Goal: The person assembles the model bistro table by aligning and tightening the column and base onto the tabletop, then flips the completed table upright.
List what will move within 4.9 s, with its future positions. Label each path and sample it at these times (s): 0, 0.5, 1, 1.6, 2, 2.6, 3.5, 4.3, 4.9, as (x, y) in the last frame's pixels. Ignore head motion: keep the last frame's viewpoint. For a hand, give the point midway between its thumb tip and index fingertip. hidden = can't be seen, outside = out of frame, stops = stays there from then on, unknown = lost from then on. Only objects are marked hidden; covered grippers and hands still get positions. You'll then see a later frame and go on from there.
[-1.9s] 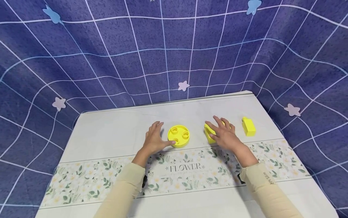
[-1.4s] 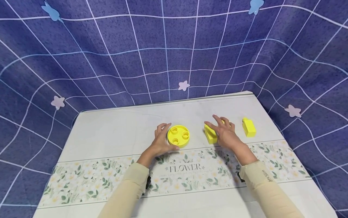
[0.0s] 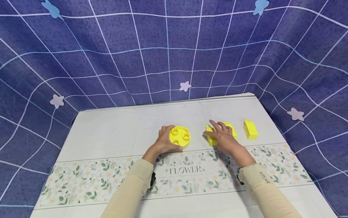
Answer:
yellow block-shaped table leg: (211, 137) (208, 140) (204, 133) (198, 127) (191, 127) (185, 129) (187, 129) (189, 132) (185, 133)
right hand: (209, 138) (205, 141) (199, 134) (194, 126) (189, 126) (182, 131) (181, 127) (181, 128) (178, 133)

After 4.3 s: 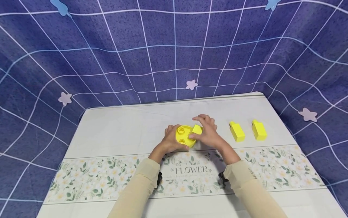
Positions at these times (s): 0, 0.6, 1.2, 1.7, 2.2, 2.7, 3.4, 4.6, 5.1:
yellow block-shaped table leg: (196, 131) (192, 133) (190, 129) (194, 129) (197, 130) (196, 131) (196, 135) (192, 139) (190, 139)
right hand: (188, 128) (185, 133) (183, 127) (190, 127) (192, 129) (193, 129) (213, 123) (236, 134) (235, 136)

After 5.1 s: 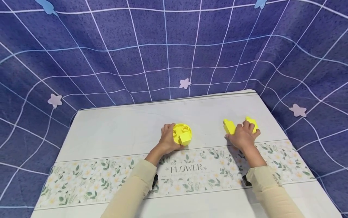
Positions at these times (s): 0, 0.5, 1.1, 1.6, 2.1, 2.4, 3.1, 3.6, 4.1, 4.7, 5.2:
yellow block-shaped table leg: (229, 127) (229, 126) (222, 122) (208, 124) (197, 127) (193, 127) (194, 128) (191, 129) (190, 126) (193, 125) (195, 127)
right hand: (229, 133) (230, 131) (220, 122) (202, 122) (192, 125) (187, 126) (188, 125) (185, 125) (184, 126) (187, 123) (191, 126)

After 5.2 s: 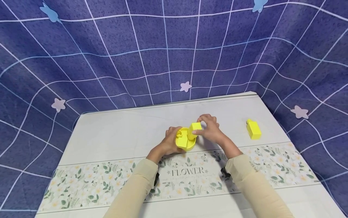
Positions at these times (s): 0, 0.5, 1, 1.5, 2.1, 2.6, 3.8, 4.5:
right hand: (191, 128) (192, 129) (190, 133) (187, 132) (185, 130) (183, 127) (191, 128) (195, 124)

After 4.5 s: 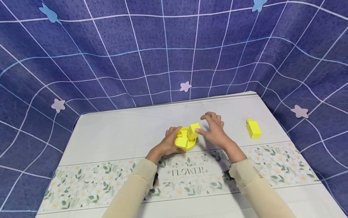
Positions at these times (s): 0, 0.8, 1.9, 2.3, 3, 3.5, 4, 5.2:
yellow round tabletop with three sockets: (185, 139) (186, 139) (184, 139) (185, 140) (188, 143) (189, 143) (191, 144) (193, 143)
yellow block-shaped table leg: (182, 142) (180, 141) (174, 138) (174, 138) (177, 136) (180, 134) (183, 133) (189, 131)
yellow block-shaped table leg: (194, 131) (195, 133) (192, 139) (191, 142) (190, 147) (189, 148) (187, 148) (185, 145)
yellow block-shaped table leg: (253, 128) (253, 128) (253, 127) (253, 127) (252, 127) (245, 124) (238, 125) (221, 132)
left hand: (180, 139) (181, 140) (175, 138) (174, 139) (174, 139) (178, 139) (178, 140) (187, 144)
right hand: (195, 124) (230, 123) (253, 130) (251, 133) (251, 133) (243, 127) (235, 124) (215, 131)

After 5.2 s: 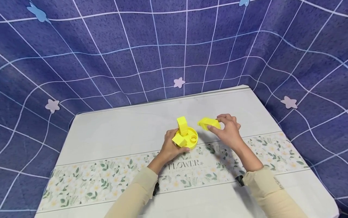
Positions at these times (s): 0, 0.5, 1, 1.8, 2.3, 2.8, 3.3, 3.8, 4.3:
yellow block-shaped table leg: (209, 124) (203, 129) (197, 133) (194, 135) (193, 137) (190, 136) (190, 132) (194, 132) (195, 134)
right hand: (208, 125) (198, 129) (192, 131) (190, 136) (191, 138) (186, 136) (185, 130) (192, 132) (193, 134)

